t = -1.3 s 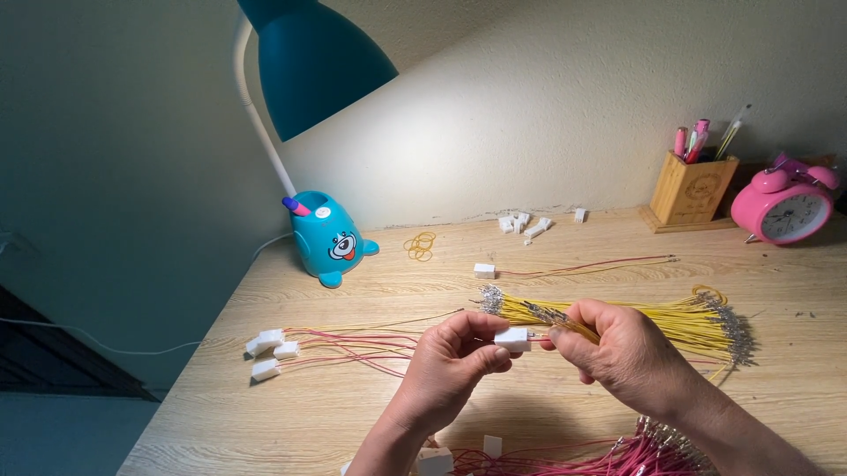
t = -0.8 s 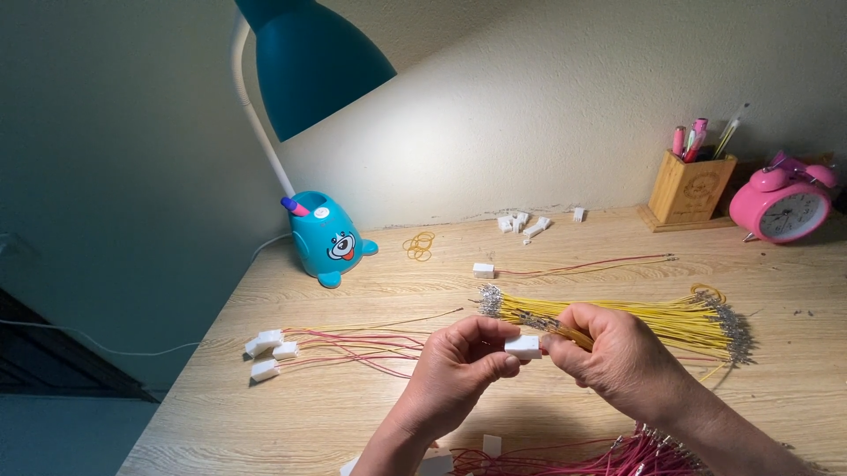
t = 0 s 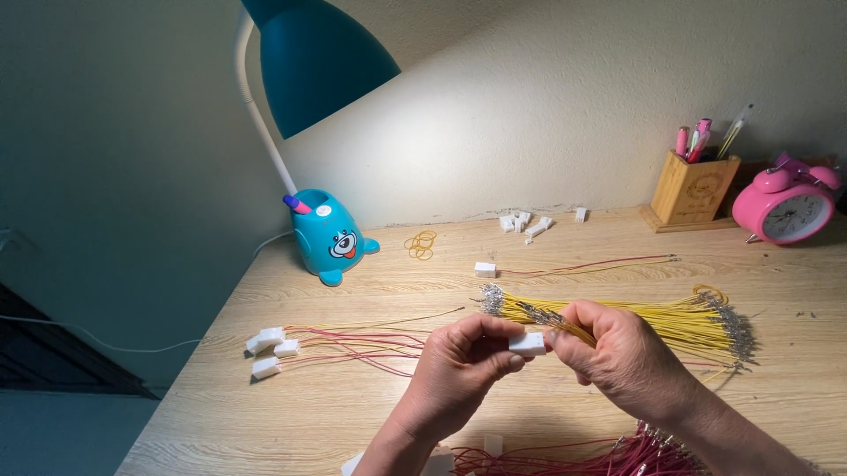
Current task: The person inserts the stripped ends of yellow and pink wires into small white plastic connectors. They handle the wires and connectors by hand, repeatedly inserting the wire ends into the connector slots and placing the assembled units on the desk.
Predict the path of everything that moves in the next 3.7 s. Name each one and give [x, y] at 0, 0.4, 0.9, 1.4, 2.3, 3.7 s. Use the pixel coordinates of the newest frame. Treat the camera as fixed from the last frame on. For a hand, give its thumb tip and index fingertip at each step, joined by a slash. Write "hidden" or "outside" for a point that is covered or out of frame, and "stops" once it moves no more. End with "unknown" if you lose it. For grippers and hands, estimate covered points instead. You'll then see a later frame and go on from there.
white plastic connector: [527, 344] [525, 344] [519, 343] [503, 339] [488, 329] [470, 332]
small bunch of yellow wires: [572, 329] [568, 330] [561, 328] [570, 326] [584, 320] [585, 315]
left hand: [524, 362]/[520, 337] [524, 363]/[520, 338] [515, 357]/[513, 330] [502, 351]/[500, 329] [473, 329]/[480, 329] [461, 326]/[468, 335]
right hand: [546, 336]/[568, 357] [547, 338]/[567, 359] [542, 339]/[546, 359] [549, 337]/[557, 352] [564, 334]/[570, 348] [569, 327]/[573, 339]

